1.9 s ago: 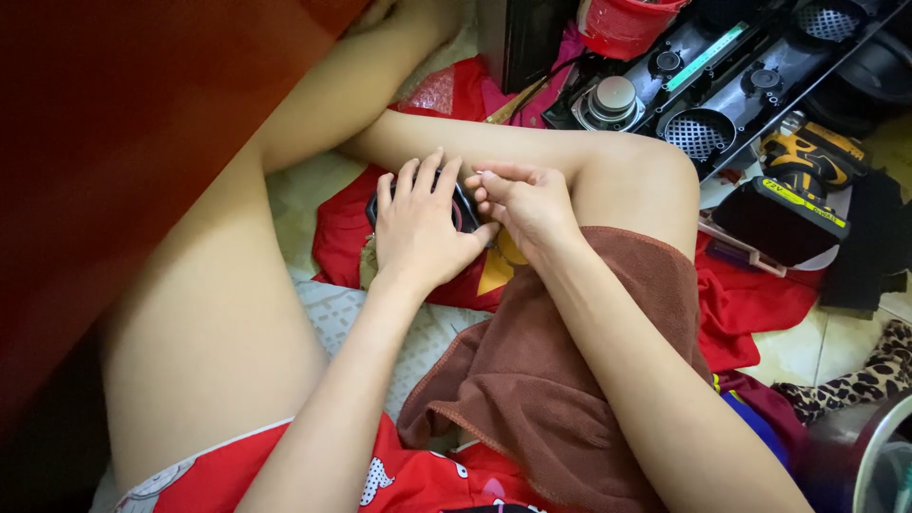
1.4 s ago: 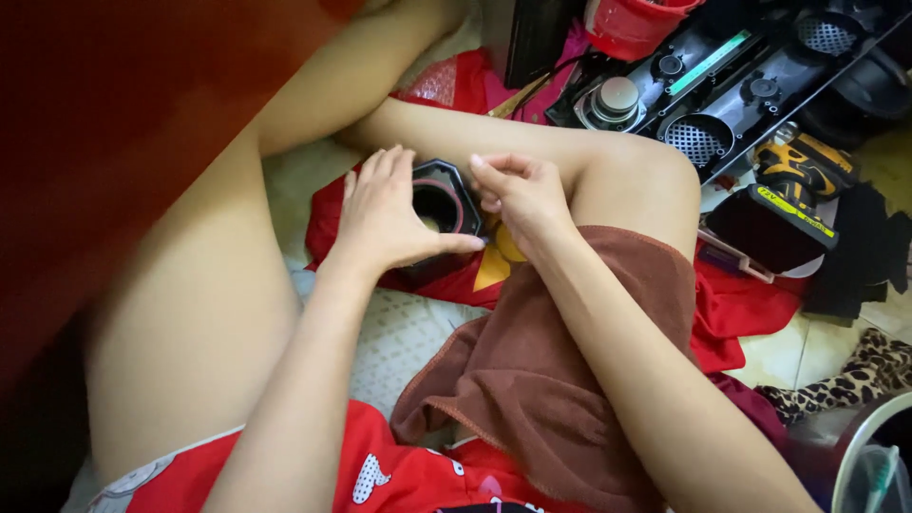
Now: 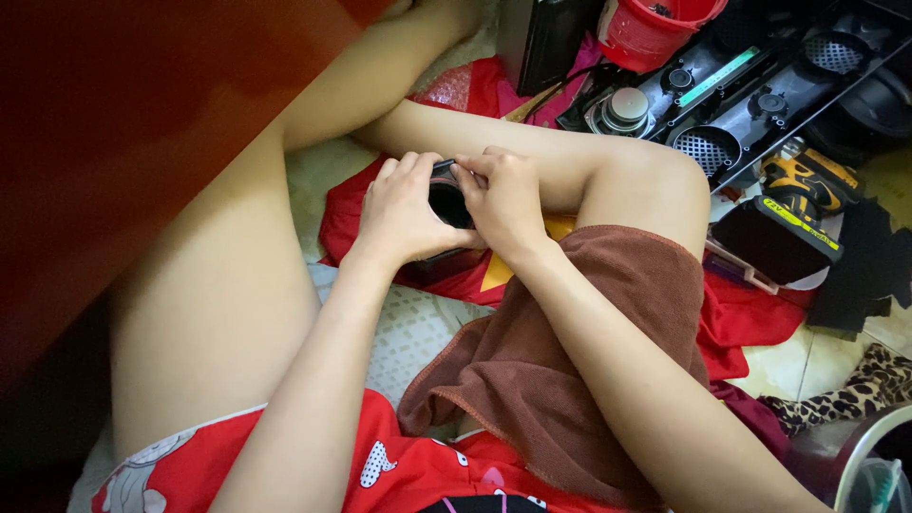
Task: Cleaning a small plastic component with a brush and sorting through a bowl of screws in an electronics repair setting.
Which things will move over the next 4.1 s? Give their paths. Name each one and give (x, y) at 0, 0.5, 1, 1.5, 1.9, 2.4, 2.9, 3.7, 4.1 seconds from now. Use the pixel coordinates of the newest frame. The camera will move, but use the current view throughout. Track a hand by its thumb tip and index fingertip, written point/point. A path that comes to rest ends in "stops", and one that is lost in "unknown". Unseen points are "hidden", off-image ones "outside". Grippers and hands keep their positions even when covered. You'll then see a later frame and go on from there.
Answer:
left hand: (479, 241)/(441, 166) (479, 223)/(432, 169) (464, 218)/(423, 163) (442, 195)/(413, 179) (434, 181)/(415, 177) (435, 189)/(419, 174) (438, 182)/(419, 172) (452, 186)/(423, 171) (450, 186)/(421, 170)
right hand: (459, 170)/(453, 165) (427, 155)/(408, 133) (440, 125)/(436, 146) (396, 156)/(408, 149) (398, 185)/(400, 174) (403, 185)/(405, 180) (403, 180)/(406, 172) (485, 222)/(494, 220) (488, 230)/(492, 223)

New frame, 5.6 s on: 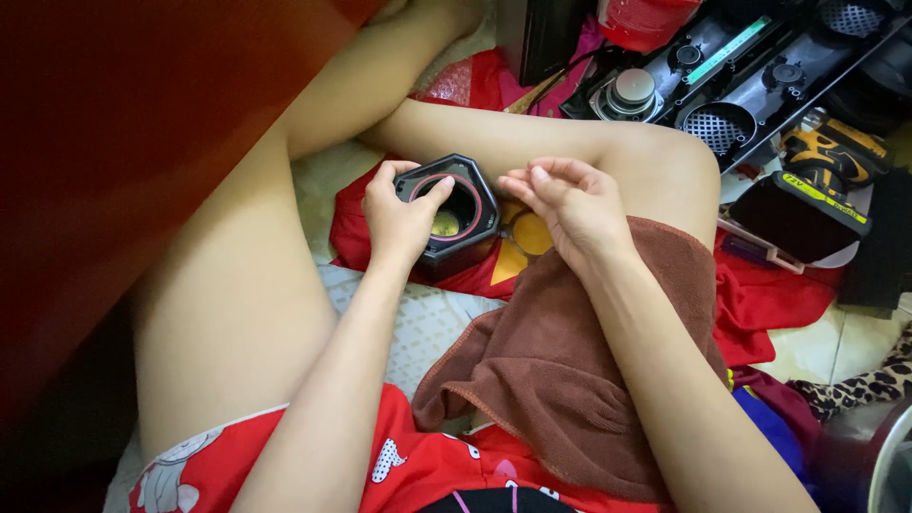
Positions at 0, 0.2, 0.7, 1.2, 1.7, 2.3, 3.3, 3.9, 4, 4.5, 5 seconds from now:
left hand: (451, 183)/(422, 170) (451, 183)/(422, 170) (448, 184)/(421, 172) (447, 185)/(420, 173) (447, 184)/(420, 172) (391, 152)/(419, 168) (387, 168)/(406, 180) stops
right hand: (538, 169)/(535, 165) (551, 153)/(541, 161) (563, 146)/(544, 158) (546, 182)/(539, 160) (541, 145)/(532, 164) (431, 207)/(429, 199) (423, 247)/(432, 245) (414, 247)/(428, 246) (412, 246)/(426, 246) (414, 256)/(425, 251) (413, 257)/(427, 243)

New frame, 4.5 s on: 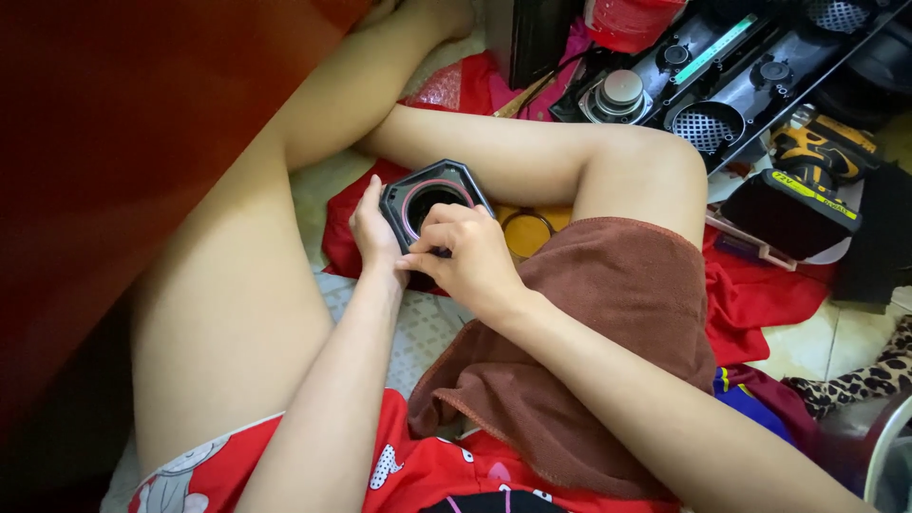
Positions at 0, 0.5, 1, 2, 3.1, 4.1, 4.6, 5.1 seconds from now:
black octagonal speaker housing with pink ring: (435, 215) (433, 216) (458, 212) (458, 212) (430, 221) stops
yellow and red screwdriver: hidden hidden hidden hidden hidden (556, 249) (605, 288) (575, 128)
left hand: (374, 179)/(393, 190) (375, 177)/(394, 189) (419, 144)/(416, 149) (519, 205)/(452, 135) (433, 266)/(428, 173) (477, 281)/(435, 141) (479, 221)/(511, 180) (463, 210)/(467, 186)
right hand: (403, 263)/(414, 257) (402, 263)/(416, 249) (465, 200)/(472, 214) (531, 281)/(549, 272) (482, 190)/(481, 181) (513, 170)/(500, 173) (491, 203)/(483, 201) (595, 190)/(531, 144)

